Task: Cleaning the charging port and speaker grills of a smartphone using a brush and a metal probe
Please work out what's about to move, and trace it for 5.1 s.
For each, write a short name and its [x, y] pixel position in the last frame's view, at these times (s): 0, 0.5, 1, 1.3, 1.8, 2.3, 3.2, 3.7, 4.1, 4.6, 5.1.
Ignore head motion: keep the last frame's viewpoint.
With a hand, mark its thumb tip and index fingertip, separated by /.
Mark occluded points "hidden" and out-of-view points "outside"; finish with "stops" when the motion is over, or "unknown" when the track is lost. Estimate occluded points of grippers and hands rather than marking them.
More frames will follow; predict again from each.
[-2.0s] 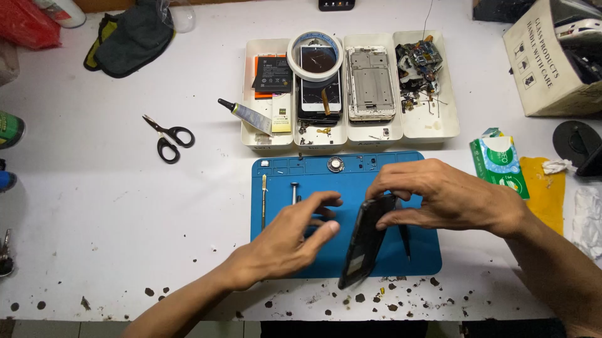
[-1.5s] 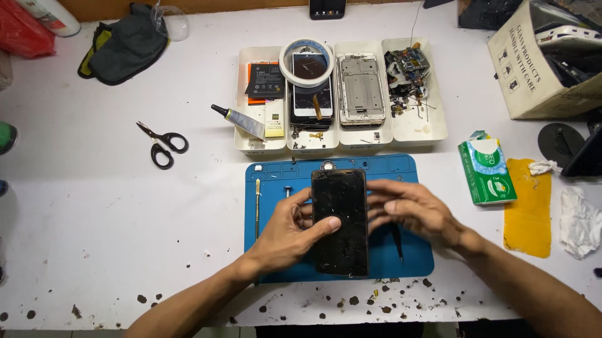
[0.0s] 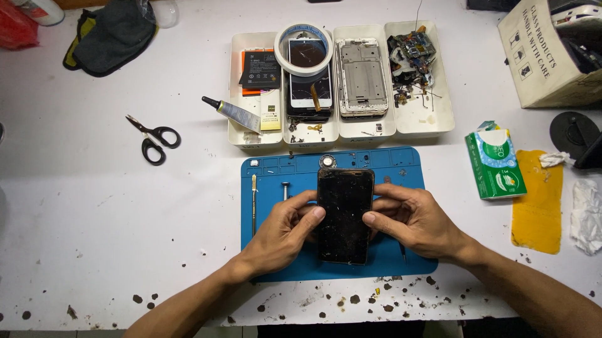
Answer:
black smartphone: [344, 216] [344, 217] [345, 223] [350, 230] [345, 231] [350, 227] [326, 238] [341, 229] [346, 235] [343, 237] [342, 240]
left hand: [320, 211]/[337, 198] [322, 213]/[338, 203] [318, 212]/[317, 171] [322, 209]/[325, 181] [338, 223]/[319, 179] [346, 242]/[322, 169] [323, 241]/[351, 199] [334, 227]/[350, 210] [328, 223]/[324, 173] [310, 170]/[319, 174] [334, 213]/[330, 190]
right hand: [370, 219]/[357, 191] [371, 220]/[358, 194] [370, 224]/[356, 199] [358, 233]/[353, 203] [365, 213]/[346, 206] [371, 210]/[358, 203] [355, 219]/[351, 186] [370, 204]/[361, 184] [370, 201]/[360, 181] [364, 205]/[353, 187] [363, 205]/[351, 187]

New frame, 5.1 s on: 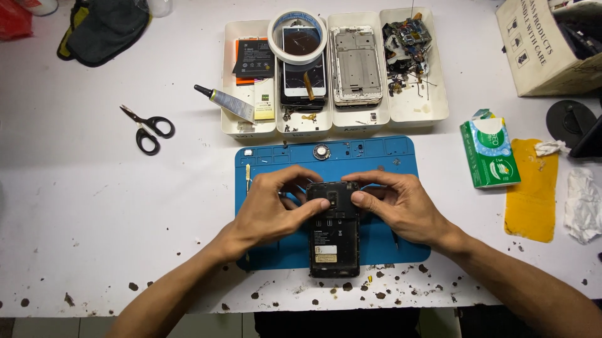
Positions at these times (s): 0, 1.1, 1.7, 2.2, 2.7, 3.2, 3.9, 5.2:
black tweezers: [395, 238] [395, 238] [395, 238] [395, 238] [381, 207] [380, 187] [386, 170] hidden
left hand: [325, 201]/[321, 178] [256, 155]/[259, 153] [246, 158]/[249, 156] [235, 155]/[239, 139] [250, 162]/[246, 153] [252, 163]/[251, 153] [256, 165]/[252, 161] [267, 170]/[264, 164]
right hand: [355, 193]/[343, 176] [345, 212]/[345, 174] [342, 207]/[341, 177] [391, 190]/[377, 169] [401, 200]/[380, 192] [404, 191]/[391, 178] [404, 187]/[395, 167] [344, 217]/[345, 167]

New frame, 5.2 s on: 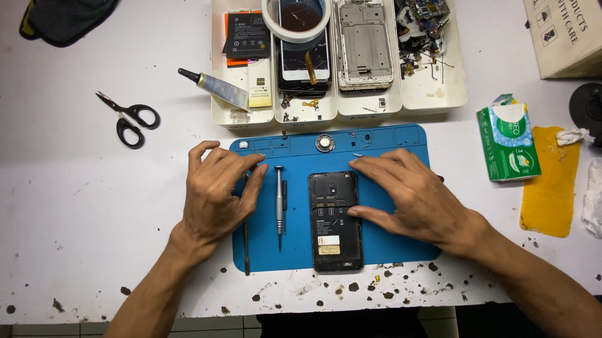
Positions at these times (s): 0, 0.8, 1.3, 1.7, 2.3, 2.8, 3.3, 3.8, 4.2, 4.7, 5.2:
left hand: [266, 166]/[262, 160] [286, 185]/[286, 158] [324, 212]/[326, 171] [331, 216]/[323, 184] [328, 210]/[319, 173] [330, 212]/[321, 176] [331, 211]/[320, 178] [320, 207]/[314, 160] [312, 201]/[307, 159] [314, 201]/[312, 169] [317, 204]/[312, 166]
right hand: [351, 215]/[352, 161] [353, 216]/[352, 167] [356, 232]/[343, 179] [346, 231]/[339, 213] [345, 226]/[335, 205] [345, 225]/[334, 205] [347, 219]/[344, 215] [353, 214]/[354, 202] [361, 210]/[359, 187] [362, 213]/[358, 162] [381, 189]/[378, 166]

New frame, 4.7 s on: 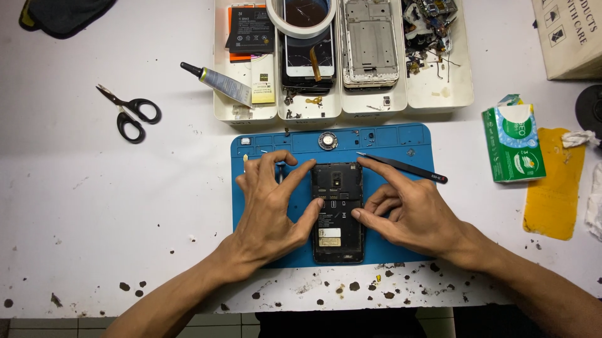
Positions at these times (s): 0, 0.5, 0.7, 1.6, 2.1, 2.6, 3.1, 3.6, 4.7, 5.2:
black tweezers: [404, 167] [404, 167] [401, 166] [428, 197] [411, 145] [401, 196] [393, 195] [424, 157] [403, 148] [399, 146]
left hand: [315, 200]/[314, 167] [318, 202]/[314, 165] [301, 176]/[302, 161] [286, 172]/[310, 164] [314, 203]/[311, 171] [319, 207]/[318, 173] [320, 206]/[319, 165] [319, 207]/[318, 159] [325, 204]/[322, 172] [325, 204]/[320, 170]
right hand: [364, 213]/[360, 161] [383, 189]/[380, 166] [400, 180]/[398, 154] [406, 207]/[397, 171] [381, 168]/[383, 153] [369, 208]/[376, 200] [374, 211]/[372, 208] [389, 173]/[398, 163] [374, 166]/[368, 161] [371, 168]/[366, 162]

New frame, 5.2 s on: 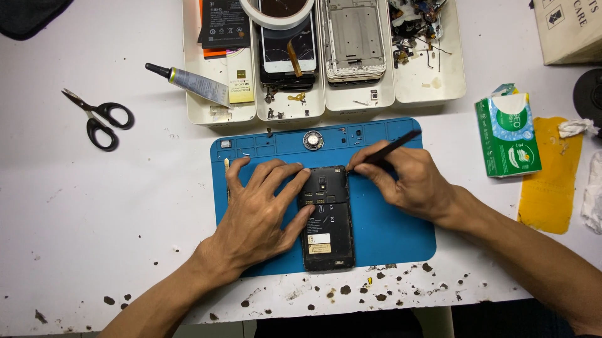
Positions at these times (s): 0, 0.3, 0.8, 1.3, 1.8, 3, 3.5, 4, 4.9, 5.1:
black tweezers: [385, 151] [398, 157] [427, 172] [376, 216] [351, 227] [351, 235] [354, 230] [390, 184] [369, 205] [369, 205]
left hand: [312, 208]/[306, 173] [312, 207]/[307, 174] [282, 177]/[272, 168] [302, 214]/[298, 167] [300, 222]/[301, 167] [298, 228]/[301, 171] [300, 227]/[302, 173] [309, 259]/[322, 221] [298, 258]/[307, 236] [296, 261]/[306, 237]
right hand: [359, 168]/[354, 162] [360, 187]/[348, 185] [385, 168]/[384, 156] [352, 205]/[349, 195] [347, 213]/[332, 204] [339, 226]/[335, 219] [340, 224]/[331, 215] [378, 195]/[376, 180] [350, 268]/[335, 217] [347, 295]/[326, 237]

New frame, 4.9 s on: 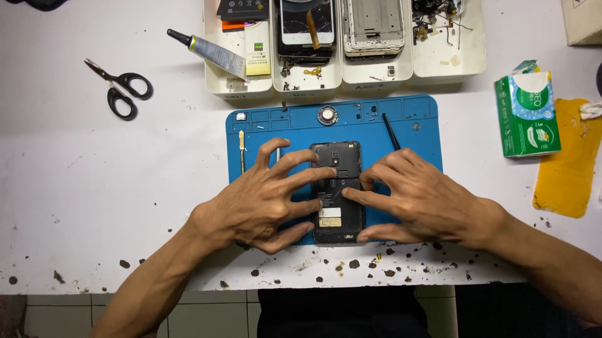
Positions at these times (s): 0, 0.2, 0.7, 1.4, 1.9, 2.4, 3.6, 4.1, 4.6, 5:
black smartphone: [337, 192] [337, 192] [337, 192] [337, 192] [337, 192] [337, 192] [341, 198] [347, 202] [331, 186] [332, 183]
black tweezers: [396, 144] [396, 144] [396, 144] [396, 144] [396, 144] [396, 161] [486, 111] [481, 105] [449, 134] [443, 150]
left hand: [310, 226]/[319, 206] [308, 230]/[318, 208] [308, 234]/[329, 209] [290, 158]/[308, 151] [309, 212]/[323, 154] [282, 161]/[299, 144] [312, 204]/[364, 190] [324, 222]/[341, 174] [328, 215]/[327, 158] [329, 214]/[327, 158]
right hand: [361, 240]/[348, 189] [357, 266]/[338, 209] [354, 263]/[328, 205] [363, 214]/[356, 162] [363, 253]/[340, 164] [386, 162]/[385, 149] [474, 100]/[468, 104] [463, 99]/[455, 102] [413, 155]/[410, 141] [404, 177]/[404, 161]

